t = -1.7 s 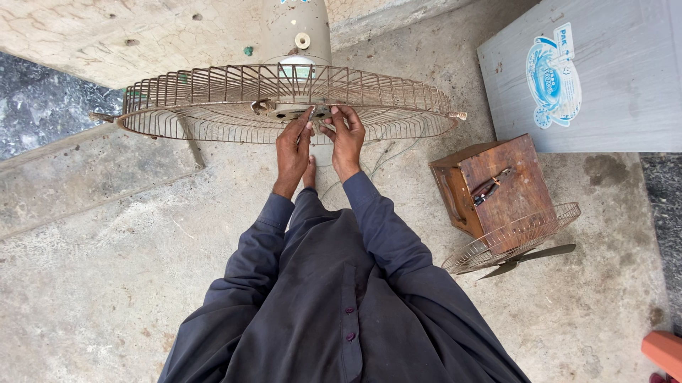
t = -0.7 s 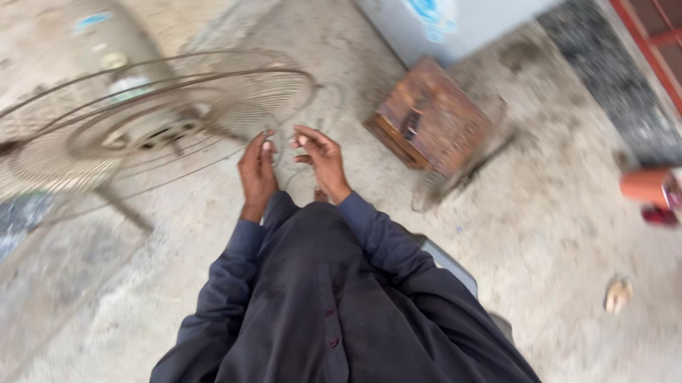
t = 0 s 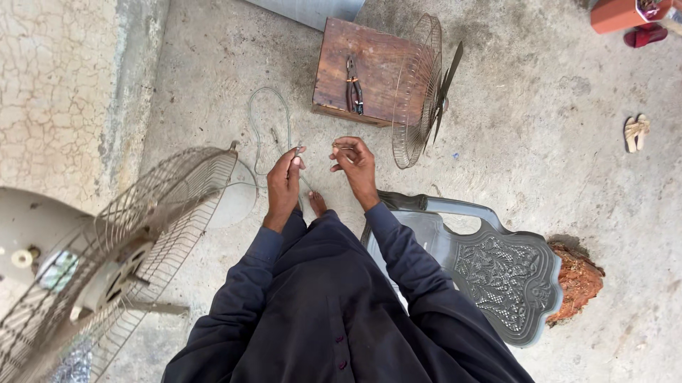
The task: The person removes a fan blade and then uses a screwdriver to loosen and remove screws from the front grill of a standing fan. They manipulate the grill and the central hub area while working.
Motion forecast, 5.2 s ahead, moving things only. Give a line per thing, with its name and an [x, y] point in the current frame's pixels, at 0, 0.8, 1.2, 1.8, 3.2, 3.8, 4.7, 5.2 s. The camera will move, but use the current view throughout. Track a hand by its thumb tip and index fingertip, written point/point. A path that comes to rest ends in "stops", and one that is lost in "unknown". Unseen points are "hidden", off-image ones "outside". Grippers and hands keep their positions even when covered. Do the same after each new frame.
black and yellow screwdriver: [296, 155] [343, 105] [346, 108] [343, 110] [343, 112] [343, 112] [350, 114] [333, 131]
left hand: [297, 160]/[301, 149] [345, 103]/[346, 99] [348, 98]/[349, 95] [346, 100]/[348, 97] [347, 102]/[349, 98] [347, 101]/[349, 98] [352, 98]/[355, 101] [331, 115]/[336, 102]
right hand: [335, 151]/[337, 142] [359, 101]/[361, 97] [359, 102]/[361, 99] [358, 102]/[360, 98] [365, 97]/[366, 94] [364, 98]/[365, 95] [350, 124]/[349, 123] [337, 137]/[323, 133]

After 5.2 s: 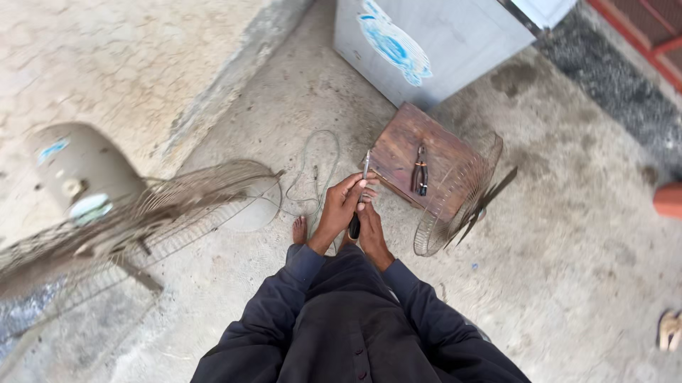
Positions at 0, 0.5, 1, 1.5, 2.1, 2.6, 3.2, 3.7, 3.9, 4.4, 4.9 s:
black and yellow screwdriver: [360, 197] [272, 221] [142, 282] [123, 286] [127, 270] [117, 271] [116, 267] [116, 265] [116, 265] [111, 257] [113, 281]
standing fan with wire rear grill: [117, 229] [117, 229] [117, 229] [190, 161] [183, 154] [194, 165] [198, 160] [198, 158] [198, 158] [196, 158] [189, 164]
left hand: [363, 181]/[373, 172] [262, 216]/[271, 201] [37, 276]/[15, 264] outside outside outside [12, 159]/outside [11, 159]/outside [11, 160]/[1, 164] [16, 174]/outside [28, 193]/[1, 167]
right hand: [361, 204]/[352, 195] [278, 227]/[274, 218] [139, 284]/[141, 290] [117, 285]/[123, 293] [129, 277]/[118, 268] [121, 267]/[107, 262] [123, 265]/[106, 261] [123, 262]/[107, 259] [122, 264]/[107, 259] [119, 252]/[106, 254] [114, 260]/[103, 264]

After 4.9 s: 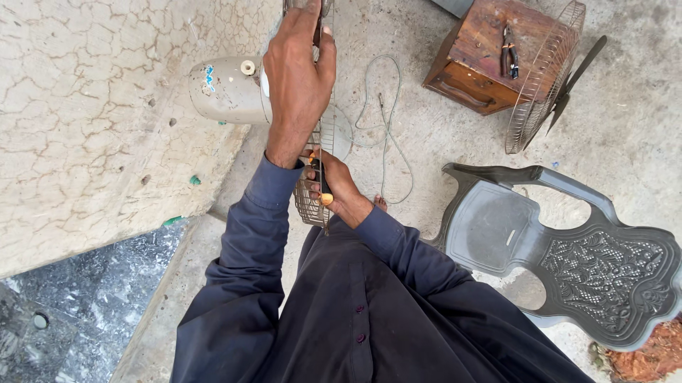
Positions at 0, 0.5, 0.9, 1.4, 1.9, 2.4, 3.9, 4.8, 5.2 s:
black and yellow screwdriver: [318, 170] [326, 181] [322, 185] [326, 188] [322, 195] [327, 170] hidden [325, 171] [310, 172]
standing fan with wire rear grill: [293, 94] [306, 96] [302, 94] [301, 92] [304, 126] [315, 127] [312, 107] [315, 108] [319, 113]
left hand: [325, 33]/outside [336, 35]/[334, 2] [330, 30]/[330, 0] [329, 38]/[327, 13] [327, 57]/[326, 37] [320, 53]/[315, 61] [310, 50]/[310, 30] [325, 50]/[314, 49] [323, 87]/[330, 49]
right hand: [318, 148]/[304, 156] [322, 153]/[313, 159] [320, 149]/[307, 160] [320, 148]/[311, 166] [307, 174]/[302, 176] [327, 161]/[313, 166] [318, 164]/[326, 157] [329, 156]/[317, 165] [312, 164]/[303, 171]

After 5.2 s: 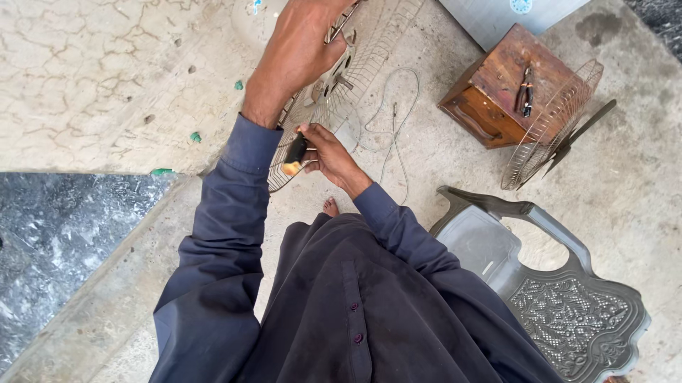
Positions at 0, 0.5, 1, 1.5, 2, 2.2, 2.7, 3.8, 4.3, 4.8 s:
black and yellow screwdriver: [302, 134] [292, 133] [283, 136] [272, 139] [257, 145] [259, 146] [256, 145] [243, 157] [249, 159] [276, 166]
standing fan with wire rear grill: [325, 72] [339, 75] [324, 84] [324, 84] [324, 84] [324, 84] [324, 84] [324, 84] [333, 89] [343, 84]
left hand: [337, 36]/outside [344, 42]/[352, 5] [295, 106]/[284, 76] [254, 166]/[236, 151] [235, 175]/[223, 164] [235, 176]/[224, 164] [230, 171]/[227, 165] [235, 175]/[235, 170] [248, 176]/[216, 139] [255, 176]/[243, 151]
right hand: [306, 125]/[295, 133] [292, 131]/[287, 135] [288, 132]/[279, 134] [276, 138]/[275, 139] [297, 113]/[289, 111] [302, 110]/[293, 110] [301, 112]/[294, 114] [232, 177]/[221, 155] [242, 175]/[239, 158] [264, 180]/[264, 163]

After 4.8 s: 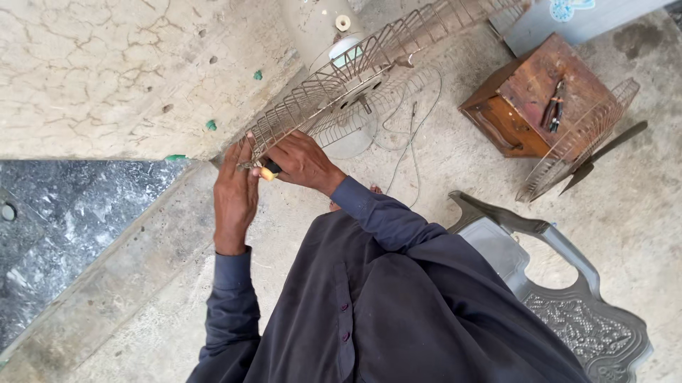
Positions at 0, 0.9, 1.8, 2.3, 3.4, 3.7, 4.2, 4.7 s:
black and yellow screwdriver: [280, 157] [317, 151] [318, 150] [318, 149] [319, 148] [317, 157] stops
standing fan with wire rear grill: [356, 83] [375, 71] [379, 73] [376, 72] [376, 76] [374, 72] [381, 71] [375, 73]
left hand: [258, 166]/[249, 139] [325, 181]/[292, 124] [321, 177]/[303, 130] [320, 176]/[302, 132] [328, 172]/[295, 120] [327, 180]/[294, 126] [328, 182]/[303, 131] [320, 174]/[295, 126]
right hand: [267, 170]/[268, 153] [296, 159]/[308, 145] [296, 159]/[308, 141] [296, 159]/[309, 142] [297, 151]/[309, 140] [294, 154]/[306, 147] [294, 166]/[304, 145] [296, 163]/[301, 146]

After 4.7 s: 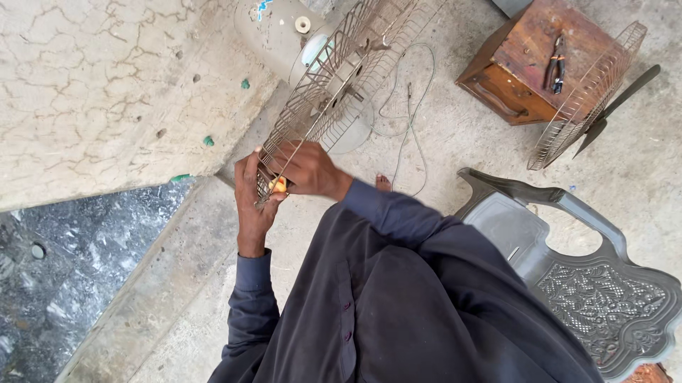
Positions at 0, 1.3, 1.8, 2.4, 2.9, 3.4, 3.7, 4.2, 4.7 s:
black and yellow screwdriver: [285, 173] [284, 166] [287, 163] [295, 141] [298, 147] [297, 146] [297, 147] [297, 145] [299, 137]
left hand: [287, 195]/[258, 149] [282, 189]/[252, 148] [282, 188]/[252, 144] [283, 184]/[252, 145] [290, 197]/[239, 167] [290, 197]/[280, 179] [286, 185]/[276, 167] [285, 185]/[278, 167] [290, 176]/[282, 159]
right hand: [266, 185]/[268, 168] [277, 186]/[280, 167] [276, 178]/[277, 167] [321, 114]/[305, 114] [316, 118]/[307, 116] [319, 120]/[311, 118] [318, 119]/[311, 116] [318, 118]/[309, 116] [319, 110]/[309, 108]

